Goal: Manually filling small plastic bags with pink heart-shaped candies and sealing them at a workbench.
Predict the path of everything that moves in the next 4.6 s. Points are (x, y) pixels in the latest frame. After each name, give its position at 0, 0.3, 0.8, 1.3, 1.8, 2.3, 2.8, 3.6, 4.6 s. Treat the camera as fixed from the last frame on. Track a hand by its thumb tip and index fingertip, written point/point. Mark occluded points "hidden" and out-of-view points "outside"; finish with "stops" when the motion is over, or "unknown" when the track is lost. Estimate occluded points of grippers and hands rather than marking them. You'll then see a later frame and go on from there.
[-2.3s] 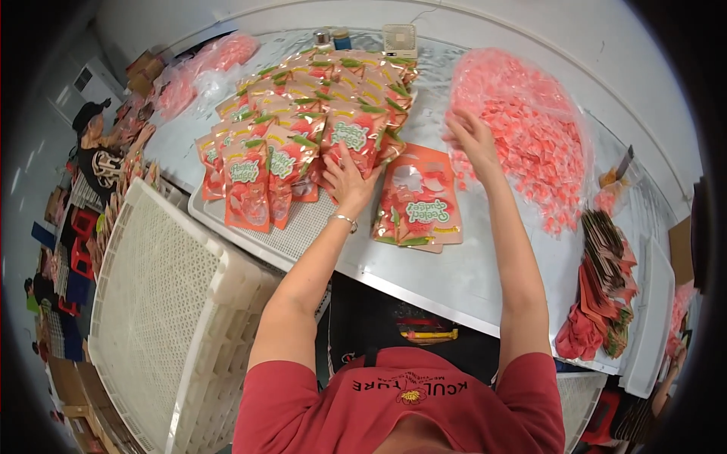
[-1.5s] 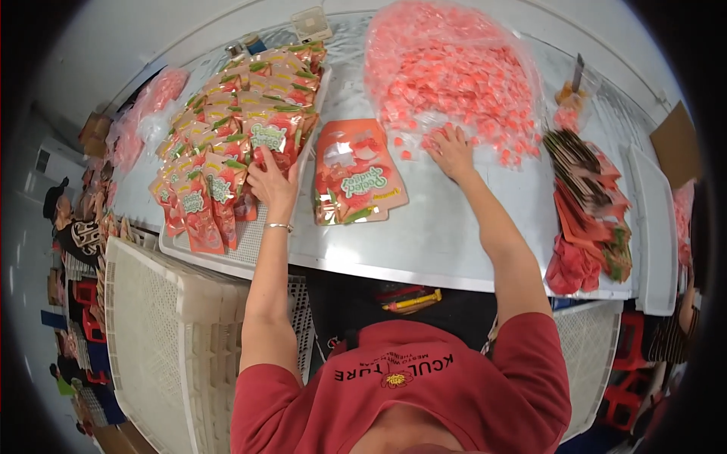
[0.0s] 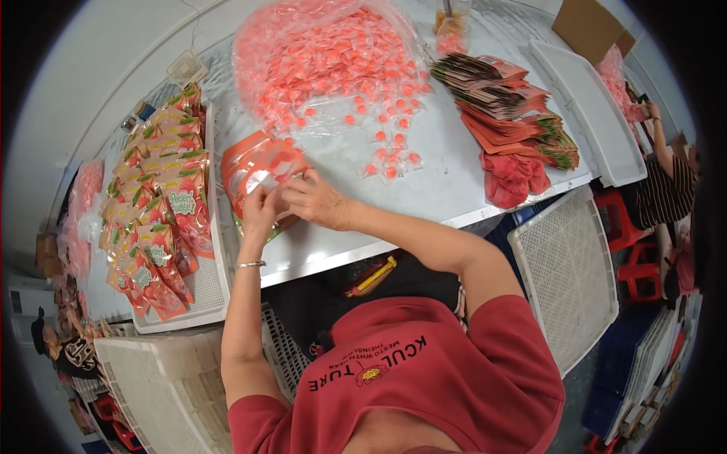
peach-print candy pouch: (270, 182) (285, 182) (290, 203) (278, 215) (289, 193) (335, 178) (323, 162) stops
handful of pink wrapped candies: (391, 159) (391, 159) (391, 163) (387, 184) (375, 182) (342, 136) (357, 109) (351, 122) hidden
left hand: (275, 191)/(272, 198) (271, 182)/(271, 189) (278, 202)/(274, 214) (258, 207)/(256, 225) (273, 187)/(269, 205) (322, 151)/(320, 159) (330, 127)/(326, 134) (332, 135)/(330, 142) (301, 141)/(300, 153)
right hand: (300, 202)/(295, 198) (307, 209)/(304, 205) (374, 173)/(377, 158) (416, 140)/(407, 141) (359, 190)/(359, 177) (329, 126)/(331, 126) (348, 100)/(345, 98) (345, 87)/(344, 107) (348, 190)/(335, 165)

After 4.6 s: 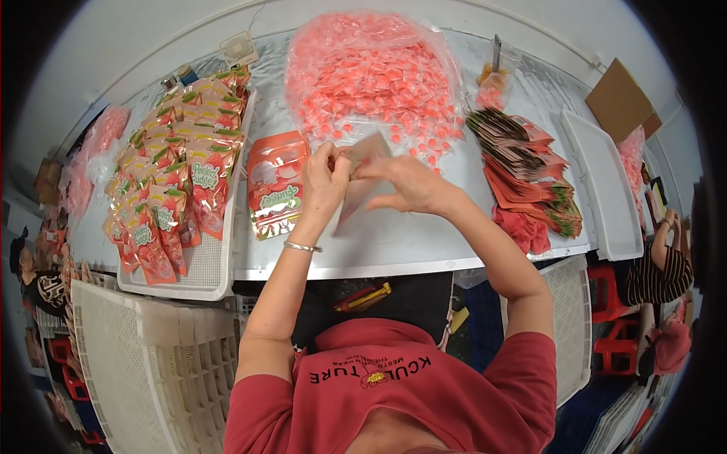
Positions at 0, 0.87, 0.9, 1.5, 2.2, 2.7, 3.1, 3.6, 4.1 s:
peach-print candy pouch: (360, 179) (310, 214) (311, 216) (309, 218) (367, 193) (369, 181) (356, 199) (318, 208) (299, 214)
handful of pink wrapped candies: hidden (403, 181) (399, 188) (404, 197) (430, 139) (380, 157) hidden hidden hidden
handful of pink wrapped candies: hidden hidden hidden hidden hidden hidden hidden (401, 138) (400, 192)
left hand: (342, 152)/(338, 163) (279, 187)/(272, 201) (280, 187)/(274, 202) (273, 189)/(268, 206) (353, 163)/(346, 177) (356, 153)/(353, 165) (333, 172)/(332, 185) (289, 192)/(282, 208) (262, 198)/(260, 215)
right hand: (372, 209)/(366, 183) (396, 170)/(400, 162) (402, 167)/(404, 160) (417, 168)/(413, 162) (441, 110)/(433, 111) (374, 140)/(370, 142) (356, 239)/(349, 201) (383, 143)/(393, 137) (444, 138)/(431, 143)

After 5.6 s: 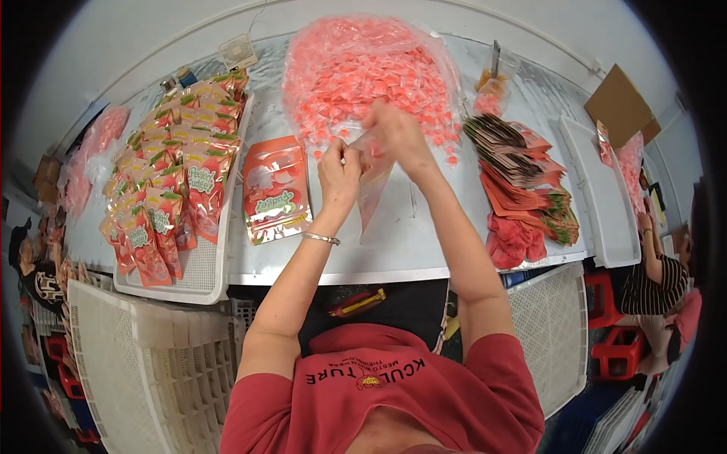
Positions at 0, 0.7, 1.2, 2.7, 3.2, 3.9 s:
peach-print candy pouch: (373, 176) (360, 214) (357, 216) (350, 229) (307, 239) (198, 198)
left hand: (353, 148)/(352, 160) (361, 156)/(372, 172) (347, 174)/(355, 193) (332, 192)/(335, 192) (303, 209)/(309, 205) (225, 217)/(194, 199)
right hand: (369, 118)/(365, 126) (385, 222)/(394, 201) (378, 232)/(375, 221) (380, 206)/(380, 198) (347, 210)/(351, 207) (212, 175)/(218, 164)

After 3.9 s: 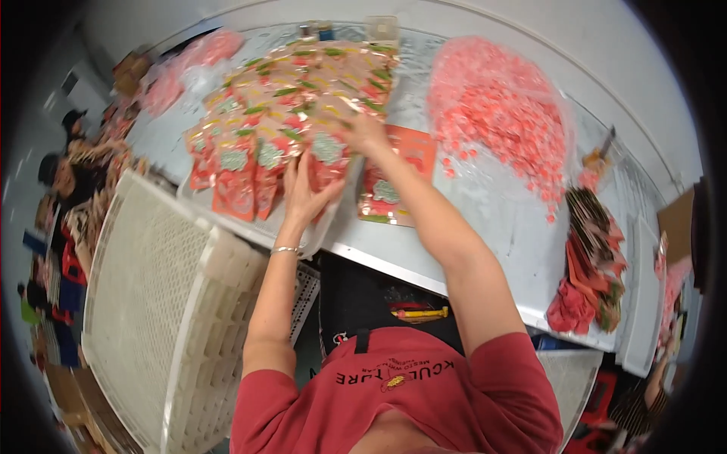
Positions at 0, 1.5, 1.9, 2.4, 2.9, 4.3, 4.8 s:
peach-print candy pouch: (326, 151) (314, 165) stops
peach-print candy pouch: (400, 176) (408, 174) (414, 183) (402, 215) (409, 211) (488, 217) (499, 215)
handful of pink wrapped candies: hidden (510, 216) (510, 216) (510, 216) (487, 201) (516, 194) (524, 182)
left hand: (337, 181)/(309, 149) (399, 207)/(392, 204) (414, 184)/(406, 189) (414, 195)/(402, 198) (398, 187)/(387, 197) (493, 185)/(485, 191) (506, 185)/(497, 189)
right hand: (336, 134)/(344, 127) (503, 194)/(501, 190) (437, 199)/(437, 190) (434, 212)/(430, 212) (480, 182)/(479, 179) (510, 184)/(509, 187) (529, 159)/(524, 171)

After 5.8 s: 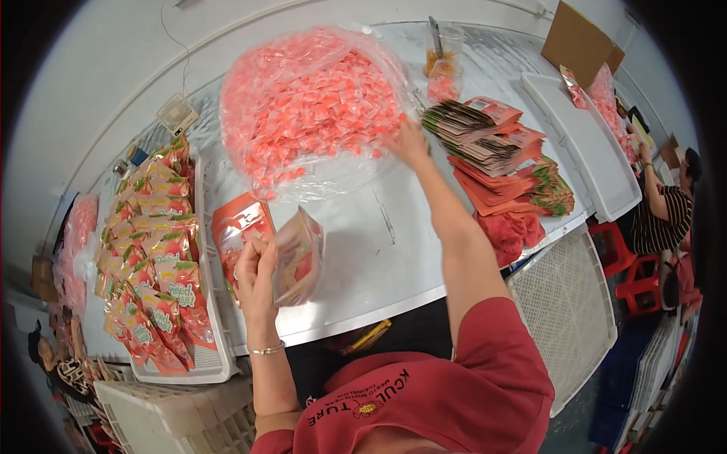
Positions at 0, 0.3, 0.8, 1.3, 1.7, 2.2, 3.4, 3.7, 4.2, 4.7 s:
peach-print candy pouch: (298, 257) (302, 273) (287, 310) (285, 311) (289, 312) (277, 315) (332, 253) (320, 237) (293, 258) (283, 277)
handful of pink wrapped candies: (400, 136) (387, 193) (389, 209) (389, 209) (379, 227) (371, 231) (314, 212) hidden hidden hidden
handful of pink wrapped candies: hidden hidden hidden hidden hidden hidden hidden hidden (380, 151) (382, 211)
left hand: (268, 242)/(265, 261) (264, 259)/(260, 278) (244, 297)/(245, 311) (242, 298)/(242, 314) (245, 298)/(243, 312) (230, 300)/(230, 312) (306, 210)/(304, 220) (294, 212)/(291, 225) (264, 236)/(261, 254) (248, 259)/(248, 278)
right hand: (387, 134)/(398, 125) (369, 201)/(373, 179) (404, 173)/(399, 173) (388, 181)/(391, 167) (358, 228)/(361, 218) (362, 243)/(362, 222) (310, 172)/(312, 189) (333, 272)/(333, 243) (359, 149)/(372, 142) (392, 176)/(393, 167)

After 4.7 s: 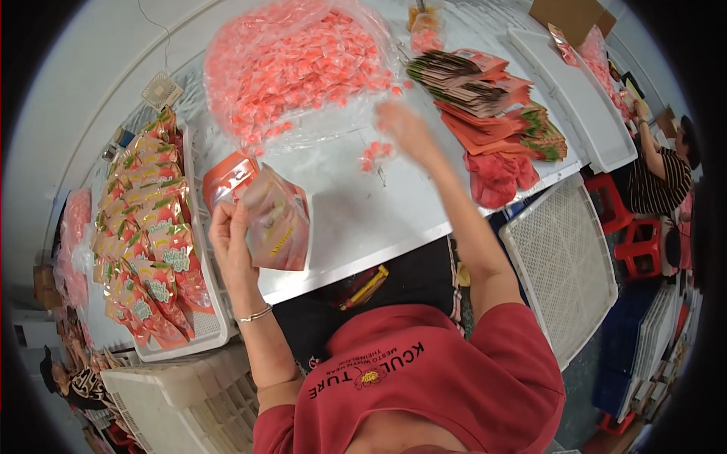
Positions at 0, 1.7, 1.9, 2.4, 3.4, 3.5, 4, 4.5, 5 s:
peach-print candy pouch: (276, 220) (289, 222) (314, 196) (311, 186) (309, 226) (307, 234) (304, 238) (309, 241) (272, 269)
handful of pink wrapped candies: (375, 155) (370, 156) (363, 116) (295, 146) hidden hidden hidden hidden hidden
left hand: (240, 204)/(240, 223) (248, 204)/(249, 218) (282, 176)/(280, 186) (285, 155)/(285, 165) (276, 200)/(295, 206) (272, 201)/(286, 212) (293, 224)/(286, 210) (280, 219)/(284, 212) (237, 261)/(240, 250)
right hand: (384, 120)/(384, 112) (349, 164)/(352, 152) (358, 95)/(355, 108) (276, 129)/(286, 134) (340, 239)/(334, 220) (331, 239)/(328, 225) (326, 203)/(319, 194) (306, 211)/(307, 202) (268, 239)/(268, 230)

